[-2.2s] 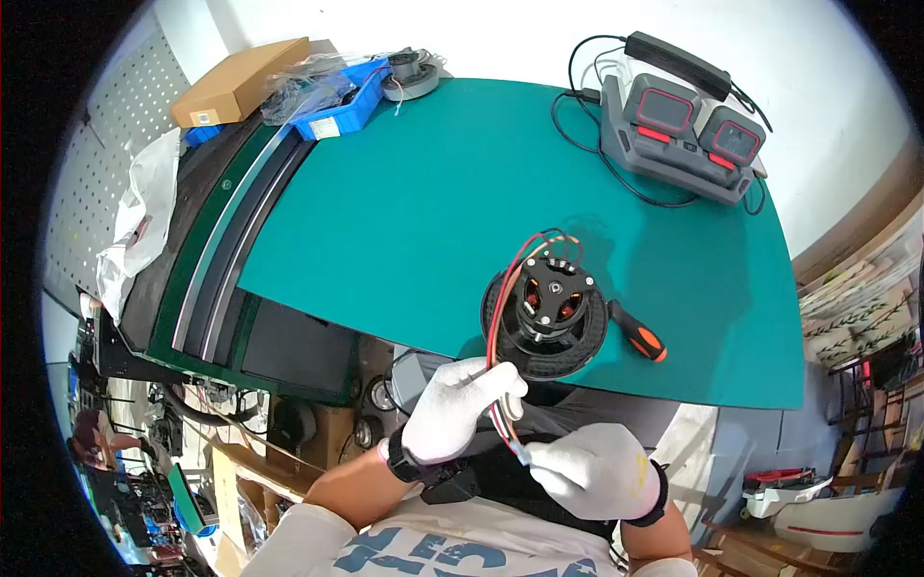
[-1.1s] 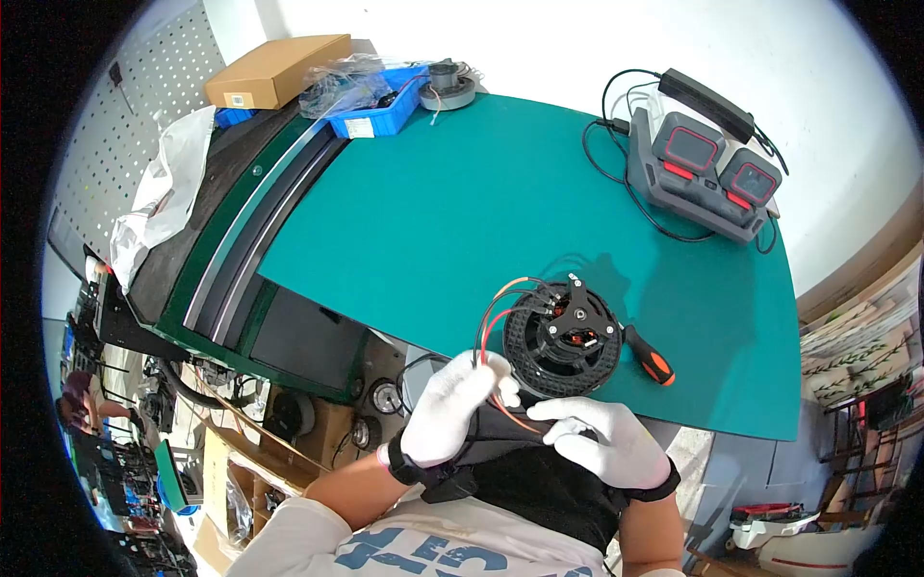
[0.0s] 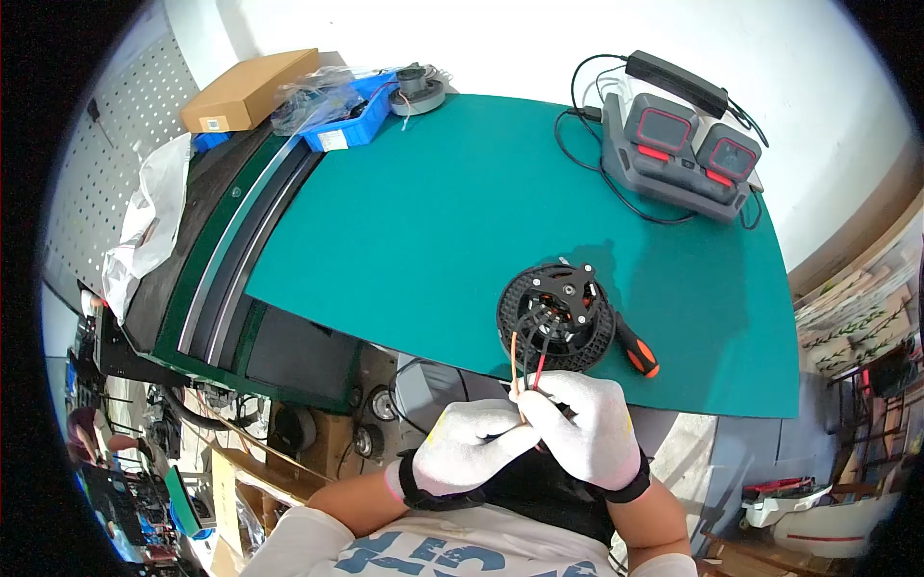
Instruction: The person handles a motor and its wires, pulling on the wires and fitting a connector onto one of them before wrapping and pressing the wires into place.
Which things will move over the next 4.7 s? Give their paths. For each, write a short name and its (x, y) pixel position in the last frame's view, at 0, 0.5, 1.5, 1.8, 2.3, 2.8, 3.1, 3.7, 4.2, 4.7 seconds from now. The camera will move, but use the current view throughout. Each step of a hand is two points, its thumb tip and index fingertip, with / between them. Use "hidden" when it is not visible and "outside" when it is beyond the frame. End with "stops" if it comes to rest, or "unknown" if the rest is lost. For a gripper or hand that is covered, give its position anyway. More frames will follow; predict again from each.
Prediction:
red, orange and black motor wires: (527, 392) (531, 385) (534, 379) (531, 386) (526, 395) (527, 400) (526, 400) (525, 400) (523, 410) (516, 414)
left hand: (535, 435)/(534, 435) (524, 370)/(537, 373) (536, 390)/(542, 390) (519, 383)/(529, 381) (528, 421)/(525, 407) (527, 428)/(524, 414) (527, 429)/(526, 415) (524, 429)/(526, 418) (512, 433)/(516, 431) (523, 456)/(536, 433)
right hand: (530, 404)/(527, 394) (532, 410)/(527, 404) (533, 421)/(529, 415) (546, 427)/(543, 419) (541, 433)/(536, 431) (536, 438)/(539, 427) (536, 438)/(537, 429) (543, 436)/(537, 428) (570, 451)/(569, 434) (537, 479)/(535, 454)

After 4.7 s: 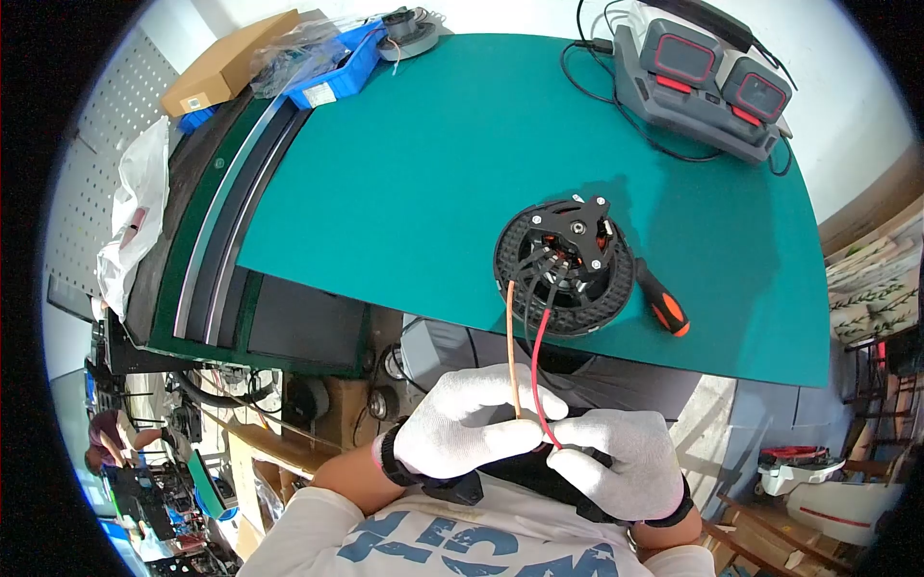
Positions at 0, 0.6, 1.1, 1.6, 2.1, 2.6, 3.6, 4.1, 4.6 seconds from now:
red, orange and black motor wires: (527, 382) (516, 383) (508, 386) (459, 347) (424, 340) (426, 338) (431, 331) (462, 345) (476, 360)
left hand: (535, 433)/(552, 405) (530, 434)/(526, 428) (524, 444)/(526, 437) (479, 380)/(481, 396) (413, 330)/(432, 342) (416, 335)/(444, 347) (443, 338)/(446, 355) (495, 369)/(482, 377) (504, 386)/(499, 384)
right hand: (552, 460)/(550, 431) (554, 483)/(569, 466) (546, 484)/(541, 473) (562, 488)/(550, 483) (584, 447)/(593, 433) (603, 449)/(605, 449) (591, 450)/(589, 452) (556, 445)/(564, 401) (501, 431)/(516, 410)

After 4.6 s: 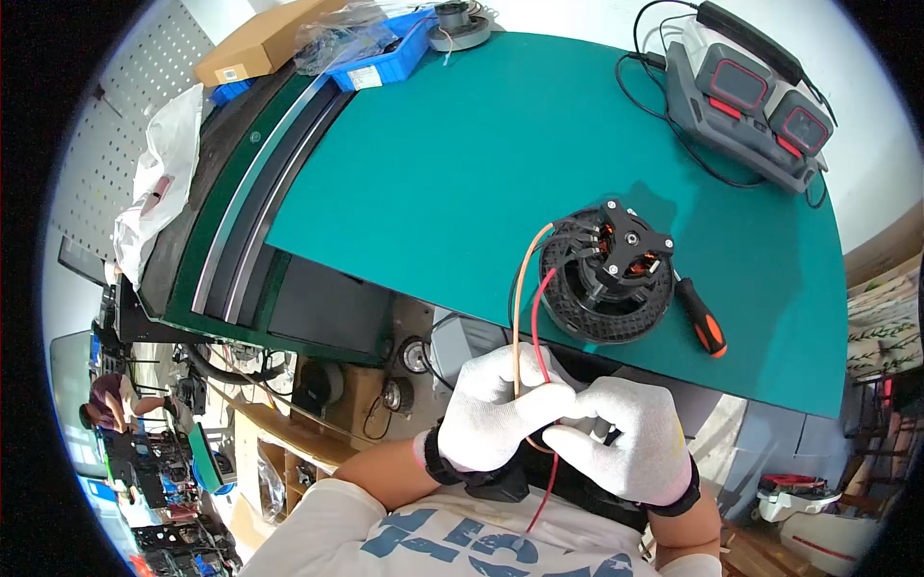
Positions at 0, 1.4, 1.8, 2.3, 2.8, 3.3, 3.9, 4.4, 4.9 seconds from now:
red, orange and black motor wires: (531, 368) (546, 380) (545, 376) (548, 375) (546, 375) (535, 382) (505, 343) stops
left hand: (559, 396)/(553, 393) (528, 392)/(554, 371) (526, 392)/(553, 369) (528, 385)/(552, 365) (505, 382)/(532, 350) (498, 402)/(524, 356) (478, 323)/(492, 293) (521, 324)/(513, 299) (518, 348)/(521, 333)
right hand: (550, 440)/(567, 420) (562, 438)/(555, 434) (569, 437)/(562, 436) (576, 436)/(574, 440) (593, 423)/(589, 433) (575, 429)/(571, 436) (584, 431)/(572, 408) (543, 473)/(538, 444) (527, 522)/(512, 490)

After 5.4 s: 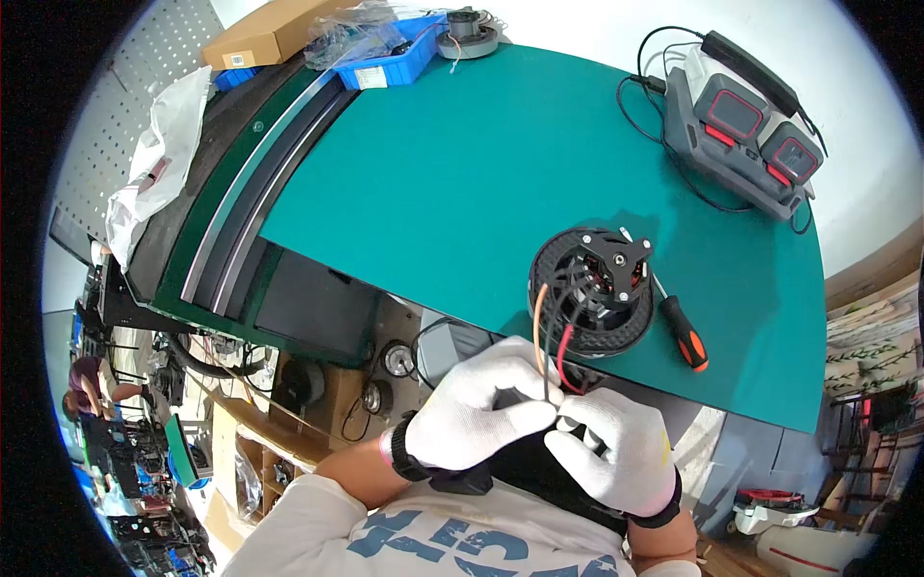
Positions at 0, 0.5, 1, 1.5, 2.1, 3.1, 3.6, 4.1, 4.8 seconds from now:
red, orange and black motor wires: (550, 366) (555, 372) (554, 378) (560, 386) (558, 386) (544, 371) (532, 387) (482, 378) (540, 361)
left hand: (546, 418)/(554, 401) (558, 425)/(545, 411) (542, 485)/(551, 470) (540, 487)/(534, 476) (548, 502)/(527, 479) (523, 361)/(529, 332) (484, 398)/(510, 410) (431, 421)/(469, 368) (542, 365)/(526, 350)
right hand: (551, 436)/(559, 408) (544, 439)/(559, 430) (566, 432)/(554, 436) (575, 421)/(560, 423) (576, 428)/(552, 424) (566, 414)/(573, 390) (578, 411)/(587, 363) (504, 519)/(499, 496) (565, 400)/(566, 378)

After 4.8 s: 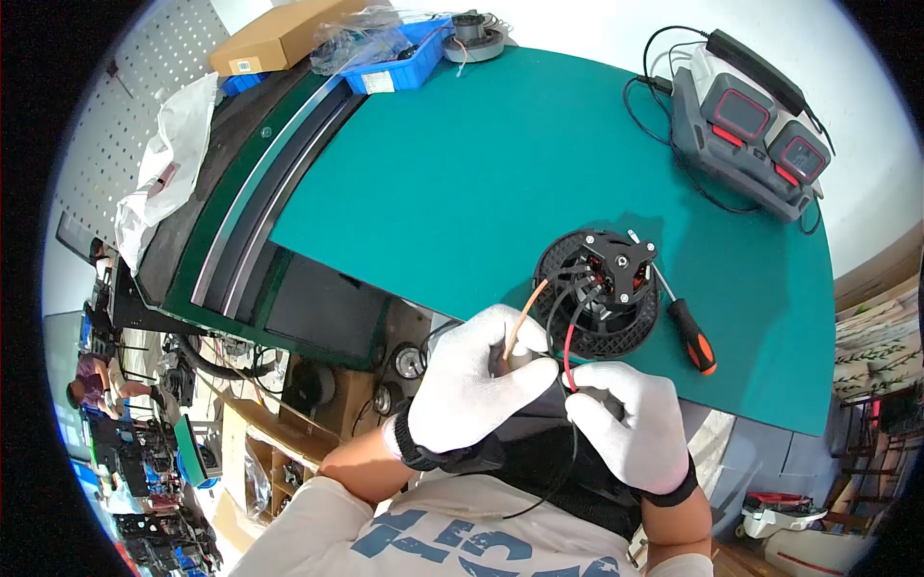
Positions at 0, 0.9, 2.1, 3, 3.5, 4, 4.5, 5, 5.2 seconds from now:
black wheel motor assembly: (598, 291) (596, 288) (596, 291) (579, 288) (578, 290) (580, 291) (581, 291) (583, 292) (574, 294)
red, orange and black motor wires: (547, 365) (532, 378) (524, 367) (502, 341) (493, 340) (485, 340) (483, 339) (475, 340) (467, 349)
left hand: (549, 369)/(534, 354) (538, 405)/(546, 379) (519, 366)/(535, 358) (499, 359)/(509, 360) (500, 370)/(492, 338) (485, 363)/(491, 333) (482, 362)/(491, 329) (463, 375)/(467, 327) (461, 390)/(470, 334)
right hand: (572, 404)/(573, 382) (570, 383)/(574, 345) (505, 421)/(498, 424) (553, 300)/(544, 285) (560, 268)/(561, 255) (562, 274)/(562, 259) (568, 275)/(566, 263) (569, 273)/(569, 262) (546, 300)/(540, 295)

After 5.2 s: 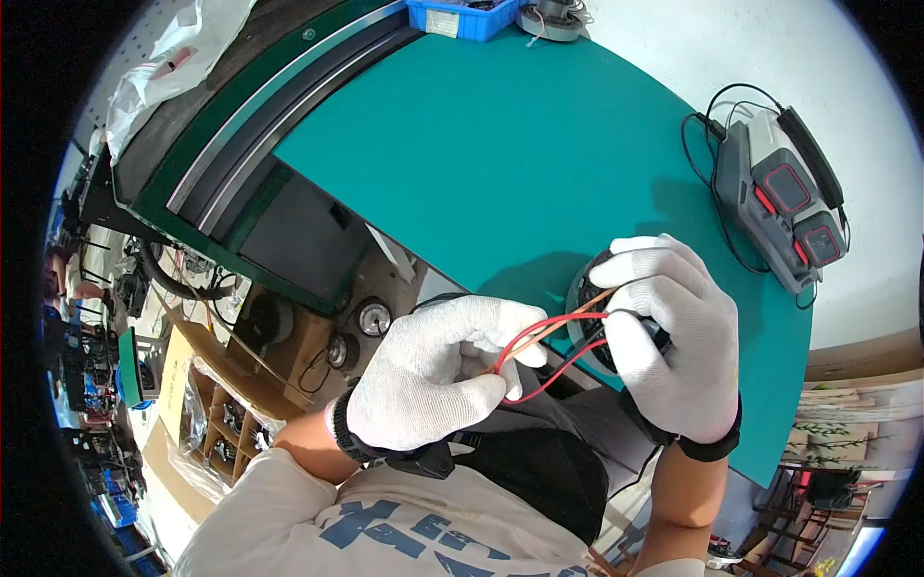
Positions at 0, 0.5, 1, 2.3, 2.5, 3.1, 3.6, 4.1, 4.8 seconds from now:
black wheel motor assembly: (625, 312) (626, 308) (623, 312) (653, 320) stops
red, orange and black motor wires: (524, 348) (515, 338) (493, 321) (664, 408) (650, 396) (648, 385) (636, 380) (627, 374) (599, 366)
left hand: (500, 389)/(530, 332) (467, 374)/(485, 326) (389, 349)/(399, 344) (589, 433)/(628, 387) (559, 425)/(604, 382) (575, 424)/(592, 379) (567, 432)/(576, 401) (566, 432)/(568, 417) (549, 397)/(543, 398)
right hand: (624, 317)/(622, 312) (626, 300)/(629, 297) (624, 294)/(625, 292) (728, 413)/(719, 405) (719, 397)/(711, 389) (715, 388)/(709, 387) (718, 375)/(714, 375) (707, 359)/(707, 359) (632, 389)/(625, 297)

